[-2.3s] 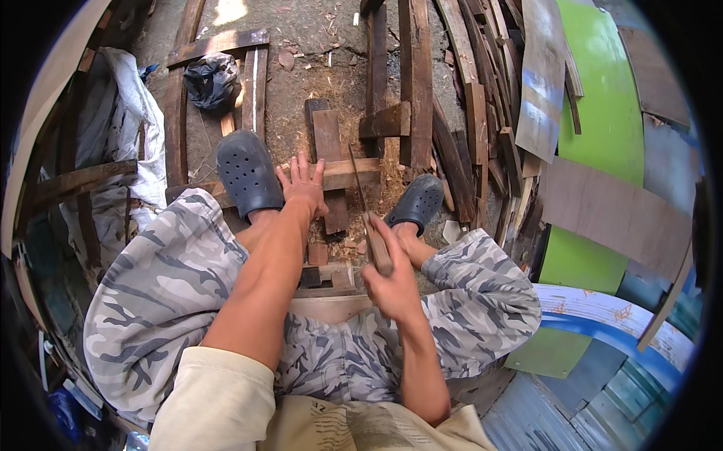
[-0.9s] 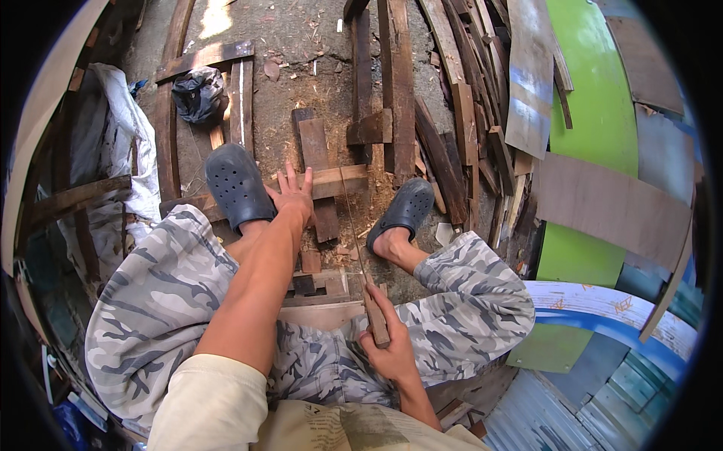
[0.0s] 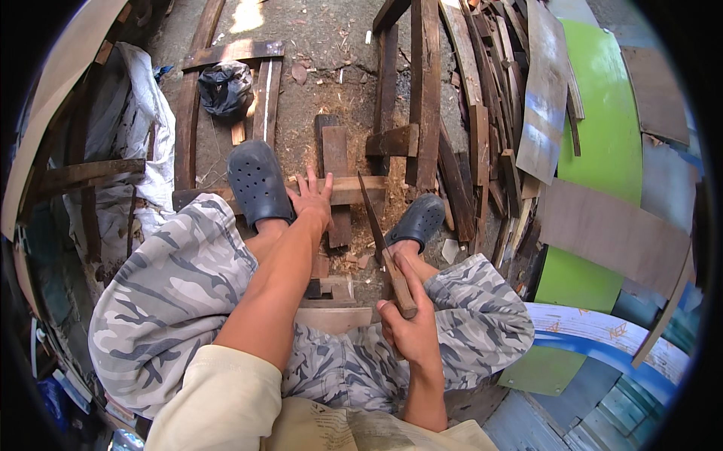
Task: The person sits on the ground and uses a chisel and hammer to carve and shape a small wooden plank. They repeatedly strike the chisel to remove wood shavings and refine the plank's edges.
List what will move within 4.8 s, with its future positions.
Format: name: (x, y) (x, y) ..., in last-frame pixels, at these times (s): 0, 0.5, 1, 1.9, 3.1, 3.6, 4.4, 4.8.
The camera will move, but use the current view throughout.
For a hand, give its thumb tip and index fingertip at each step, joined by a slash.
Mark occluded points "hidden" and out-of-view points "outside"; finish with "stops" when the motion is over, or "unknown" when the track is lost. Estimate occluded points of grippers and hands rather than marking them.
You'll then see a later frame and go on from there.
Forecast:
hand saw with wooden handle: (383, 248) (384, 240) (370, 223) (386, 242) (375, 228) (381, 252) (373, 227) (372, 232)
long wooden plank with pale end: (339, 191) (333, 189) (333, 195) (334, 189) (332, 189) (335, 191) (325, 174) (330, 182)
left hand: (330, 227)/(329, 172) (337, 214)/(316, 178) (332, 214)/(316, 187) (331, 209)/(315, 181) (329, 208)/(314, 180) (332, 210)/(317, 184) (326, 200)/(309, 168) (328, 205)/(310, 175)
right hand: (378, 305)/(393, 262) (376, 292)/(400, 253) (352, 268)/(379, 220) (378, 296)/(395, 245) (361, 263)/(380, 234) (374, 296)/(395, 253) (362, 274)/(380, 233) (364, 277)/(380, 236)

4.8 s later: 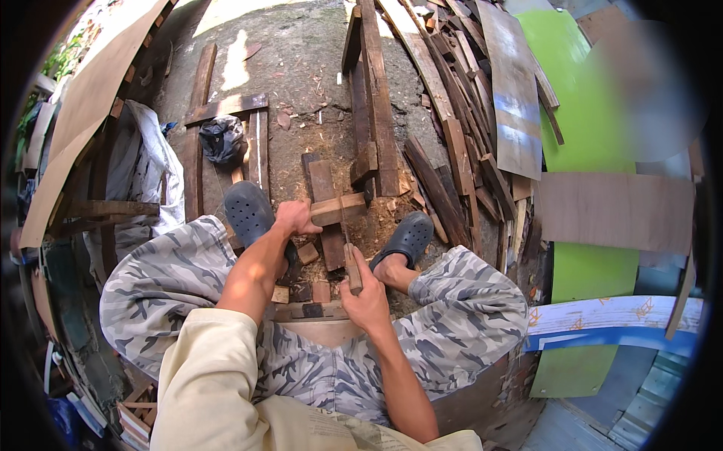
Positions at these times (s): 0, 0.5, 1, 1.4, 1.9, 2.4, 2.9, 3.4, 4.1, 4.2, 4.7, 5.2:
hand saw with wooden handle: (347, 244) (347, 242) (351, 246) (349, 222) (347, 231) (343, 219) (343, 222) (341, 241) (349, 242) (348, 240) (345, 230) (354, 277)
left hand: (319, 233)/(302, 209) (318, 229)/(303, 204) (322, 235)/(307, 211) (323, 236)/(309, 213) (321, 234)/(307, 213) (318, 232)/(305, 209) (317, 233)/(305, 206) (311, 233)/(298, 204) (317, 235)/(303, 204) (322, 237)/(306, 204) (335, 240)/(310, 218) (332, 232)/(305, 214)
right hand: (344, 284)/(356, 247) (345, 284)/(356, 248) (350, 285)/(360, 252) (352, 260)/(361, 227) (342, 267)/(355, 236) (338, 258)/(351, 222) (336, 256)/(351, 227) (334, 278)/(349, 244) (336, 284)/(360, 246) (337, 277)/(359, 244) (345, 259)/(355, 235) (356, 330)/(366, 292)

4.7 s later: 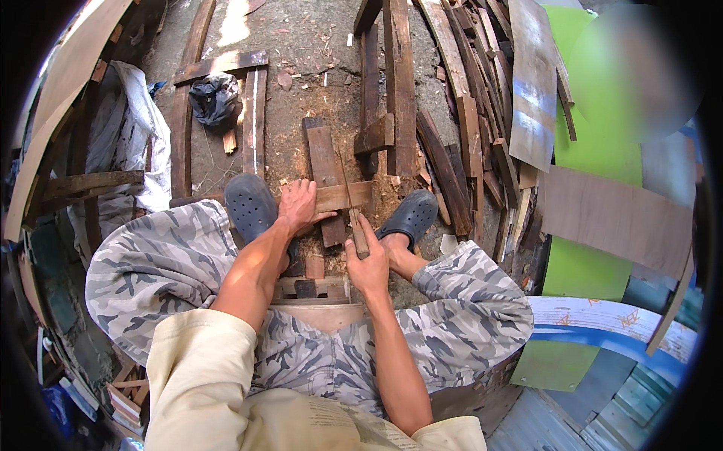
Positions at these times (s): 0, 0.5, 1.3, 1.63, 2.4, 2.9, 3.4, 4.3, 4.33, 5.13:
hand saw with wooden handle: (351, 210) (361, 267) (352, 213) (350, 209) (358, 255) (364, 251) (359, 248) (360, 242) (357, 227) (363, 259)
long wooden plank with pale end: (324, 198) (320, 191) (319, 183) (314, 182) (317, 181) (316, 183) (315, 183) (319, 190) stops
left hand: (335, 216)/(309, 190) (333, 208)/(303, 186) (331, 199)/(302, 182) (329, 196)/(299, 175) (330, 196)/(297, 183) (332, 199)/(299, 180) (330, 199)/(299, 178) (333, 203)/(300, 185) (334, 203)/(301, 185) (338, 199)/(302, 190)
right hand: (349, 242)/(361, 216) (361, 325)/(374, 284) (343, 254)/(361, 216) (344, 259)/(358, 220) (351, 321)/(364, 275) (350, 309)/(373, 259) (353, 300)/(370, 254) (358, 298)/(372, 253) (354, 281)/(367, 238) (361, 304)/(375, 262)

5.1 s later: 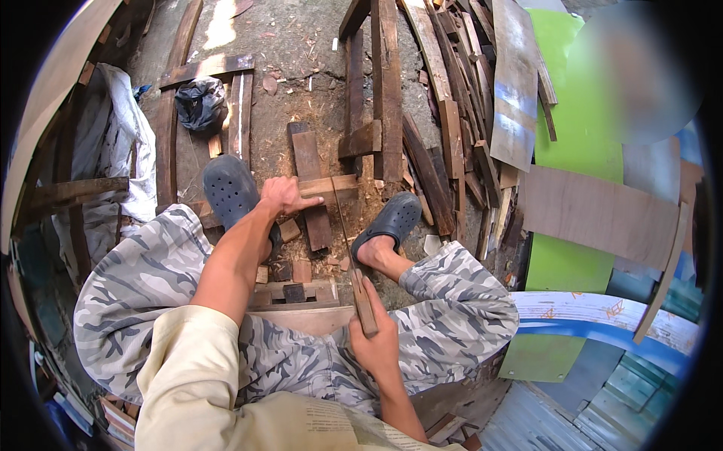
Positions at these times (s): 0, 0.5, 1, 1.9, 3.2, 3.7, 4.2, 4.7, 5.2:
hand saw with wooden handle: (351, 262) (348, 237) (340, 204) (338, 212) (351, 269) (345, 251) (339, 223) (338, 210) (338, 198)
right hand: (351, 306)/(364, 265) (350, 285)/(362, 244) (335, 254)/(348, 218) (334, 266)/(348, 229) (348, 325)/(362, 284) (342, 299)/(355, 261) (335, 277)/(347, 241) (335, 263)/(348, 227) (334, 244)/(346, 214)

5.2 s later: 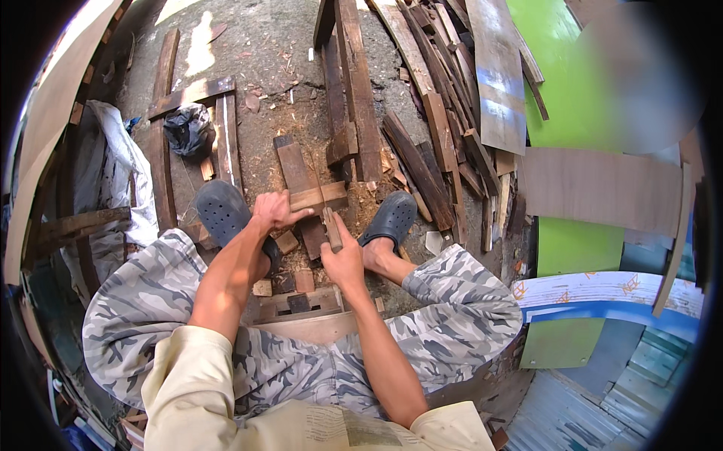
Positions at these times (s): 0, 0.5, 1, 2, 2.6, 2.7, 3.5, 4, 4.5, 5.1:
hand saw with wooden handle: (325, 207) (327, 217) (329, 230) (346, 276) (341, 255) (332, 213) (335, 260) (332, 226) (330, 209) (330, 226)
right hand: (328, 253)/(336, 222) (337, 271)/(343, 237) (339, 279)/(344, 243) (356, 323)/(361, 283) (353, 302)/(357, 265) (336, 262)/(343, 231) (337, 308)/(349, 265) (331, 277)/(343, 242) (329, 258)/(340, 227) (337, 276)/(343, 245)

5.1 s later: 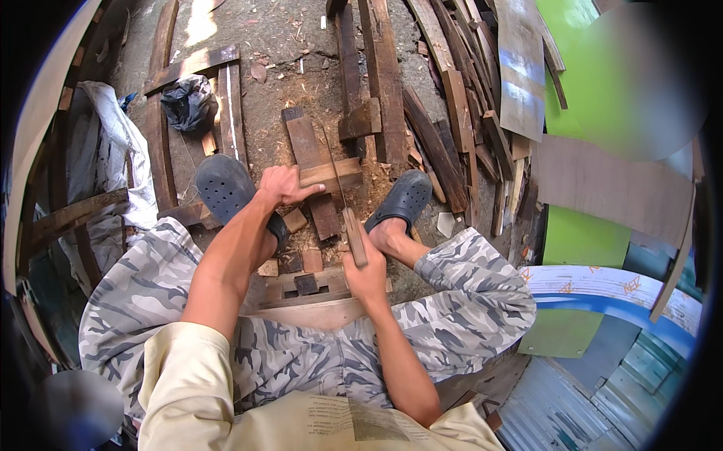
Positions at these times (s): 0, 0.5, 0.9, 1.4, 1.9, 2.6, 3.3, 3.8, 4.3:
hand saw with wooden handle: (346, 206) (346, 211) (346, 195) (346, 209) (341, 201) (356, 271) (347, 205) (359, 249) (367, 249)
right hand: (351, 261)/(359, 227) (353, 259)/(360, 224) (346, 246)/(355, 213) (351, 266)/(360, 231) (341, 258)/(352, 223) (359, 322)/(369, 280) (348, 254)/(359, 222) (358, 301)/(375, 259) (365, 300)/(378, 265)

